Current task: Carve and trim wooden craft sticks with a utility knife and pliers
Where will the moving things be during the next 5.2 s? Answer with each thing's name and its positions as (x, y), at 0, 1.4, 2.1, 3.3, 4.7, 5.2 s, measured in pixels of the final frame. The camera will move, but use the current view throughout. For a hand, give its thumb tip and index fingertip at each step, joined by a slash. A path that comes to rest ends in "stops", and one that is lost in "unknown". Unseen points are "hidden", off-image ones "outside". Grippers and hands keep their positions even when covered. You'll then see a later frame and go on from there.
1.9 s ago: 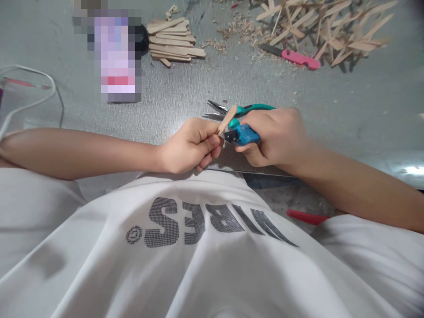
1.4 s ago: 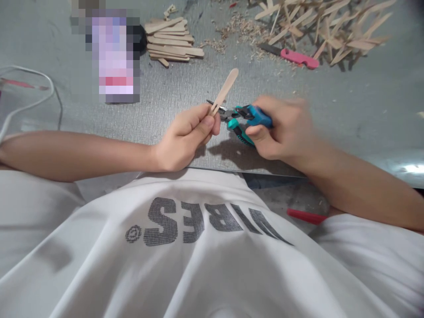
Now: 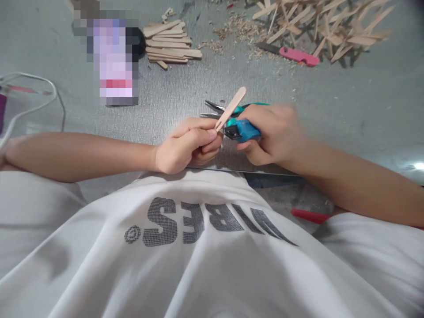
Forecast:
blue-handled cutting pliers: (242, 131) (262, 118) (244, 126) (241, 129) (243, 122) (243, 126)
notched wooden craft stick: (227, 115) (225, 105) (226, 107) (225, 113) (222, 102) (225, 110)
left hand: (234, 139)/(198, 149) (235, 116)/(202, 146) (235, 122)/(200, 147) (238, 124)/(200, 150) (230, 119)/(197, 138) (225, 131)/(199, 147)
right hand: (231, 146)/(232, 131) (233, 127)/(242, 113) (234, 147)/(235, 122) (231, 144)/(233, 132) (234, 141)/(240, 129) (235, 143)/(247, 133)

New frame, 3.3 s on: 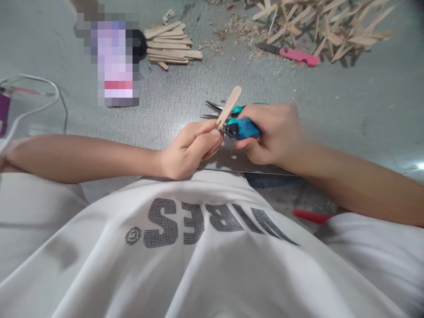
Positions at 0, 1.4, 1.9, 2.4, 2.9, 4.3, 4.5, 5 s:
blue-handled cutting pliers: (242, 129) (244, 122) (243, 126) (243, 126) (250, 114) (243, 128) (244, 134) (246, 130)
notched wooden craft stick: (225, 113) (222, 102) (225, 110) (226, 107) (224, 102) (228, 111) (230, 119) (231, 111)
left hand: (238, 124)/(201, 150) (231, 119)/(198, 139) (226, 131)/(199, 147) (240, 122)/(202, 148) (235, 114)/(200, 141) (226, 129)/(197, 148) (237, 137)/(200, 154) (243, 127)/(204, 151)
right hand: (232, 144)/(234, 132) (235, 141)/(240, 129) (235, 143)/(247, 133) (233, 143)/(244, 134) (231, 136)/(242, 124) (232, 144)/(243, 135) (232, 151)/(247, 139) (232, 148)/(244, 135)

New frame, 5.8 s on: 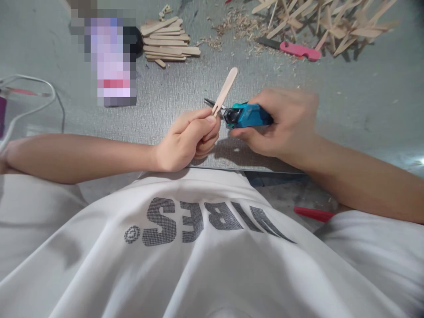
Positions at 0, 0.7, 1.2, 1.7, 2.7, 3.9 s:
blue-handled cutting pliers: (248, 116) (247, 119) (245, 127) (247, 128) (248, 117) (245, 114)
notched wooden craft stick: (222, 97) (224, 101) (228, 109) (235, 112) (232, 97) (227, 95)
left hand: (220, 117)/(199, 137) (223, 122)/(199, 138) (240, 127)/(203, 150) (234, 130)/(201, 148) (230, 109)/(199, 136) (229, 109)/(203, 129)
right hand: (229, 138)/(243, 122) (232, 140)/(248, 127) (238, 144)/(251, 135) (254, 143)/(262, 143) (238, 135)/(256, 131) (233, 133)/(257, 128)

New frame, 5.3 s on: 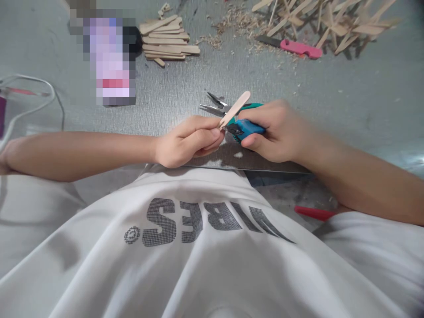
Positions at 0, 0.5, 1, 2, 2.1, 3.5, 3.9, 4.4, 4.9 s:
blue-handled cutting pliers: (246, 129) (247, 122) (248, 115) (247, 112) (247, 114) (248, 123) (253, 113) (248, 118) (247, 124)
notched wooden craft stick: (231, 114) (231, 102) (228, 94) (225, 93) (225, 95) (238, 105) (231, 90) (233, 98) (232, 104)
left hand: (240, 134)/(198, 147) (238, 120)/(203, 143) (221, 113)/(204, 131) (225, 112)/(202, 133) (225, 112)/(202, 133) (244, 124)/(204, 144) (235, 108)/(203, 137) (235, 115)/(200, 139) (241, 122)/(202, 143)
right hand: (237, 147)/(253, 136) (230, 142)/(252, 131) (230, 136)/(248, 123) (232, 130)/(251, 123) (233, 132)/(255, 124) (243, 142)/(253, 137) (242, 131)/(265, 126) (238, 136)/(258, 129) (229, 145)/(256, 132)

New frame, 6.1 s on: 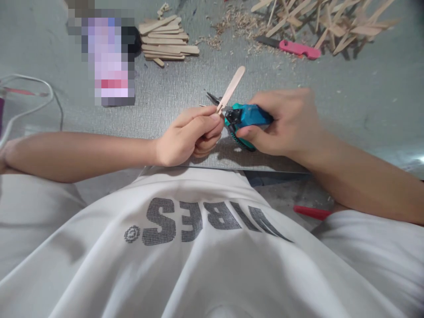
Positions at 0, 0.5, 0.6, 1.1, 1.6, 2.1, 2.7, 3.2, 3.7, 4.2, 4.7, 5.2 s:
blue-handled cutting pliers: (250, 116) (247, 124) (247, 127) (248, 125) (248, 123) (249, 121) (246, 132) (246, 121) (252, 115) (250, 116) hidden hidden
notched wooden craft stick: (227, 95) (230, 106) (231, 109) (233, 127) (233, 112) (229, 105) (231, 118) (230, 103) (227, 98) (227, 98) (234, 120) (231, 112)
left hand: (228, 117)/(202, 135) (229, 128)/(199, 143) (228, 128)/(196, 144) (249, 149)/(202, 160) (242, 141)/(200, 148) (226, 127)/(198, 142) (236, 146)/(197, 148) (233, 126)/(201, 142) (236, 122)/(200, 137) (230, 123)/(200, 137) (246, 143)/(202, 154) (232, 132)/(204, 145)
right hand: (234, 140)/(253, 124) (233, 150)/(254, 132) (234, 148)/(254, 133) unknown

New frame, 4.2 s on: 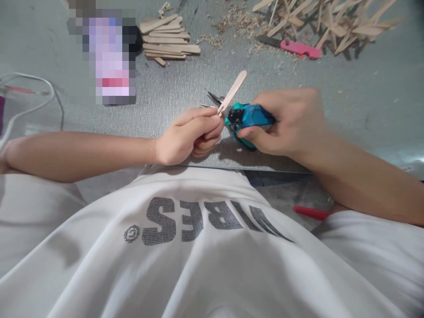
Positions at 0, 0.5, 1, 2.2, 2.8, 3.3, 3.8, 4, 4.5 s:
blue-handled cutting pliers: (251, 116) hidden hidden (263, 130) outside outside (235, 110) (244, 90) (247, 86)
notched wooden craft stick: (229, 97) (235, 119) (233, 111) (228, 108) outside hidden hidden hidden hidden
left hand: (231, 122)/(201, 136) (248, 142)/(203, 154) (233, 131)/(205, 144) (229, 115)/(206, 124) (213, 104)/(204, 118) (169, 77)/(173, 81) (150, 63)/(155, 67) (151, 58)/(154, 62) (147, 48)/(151, 53)

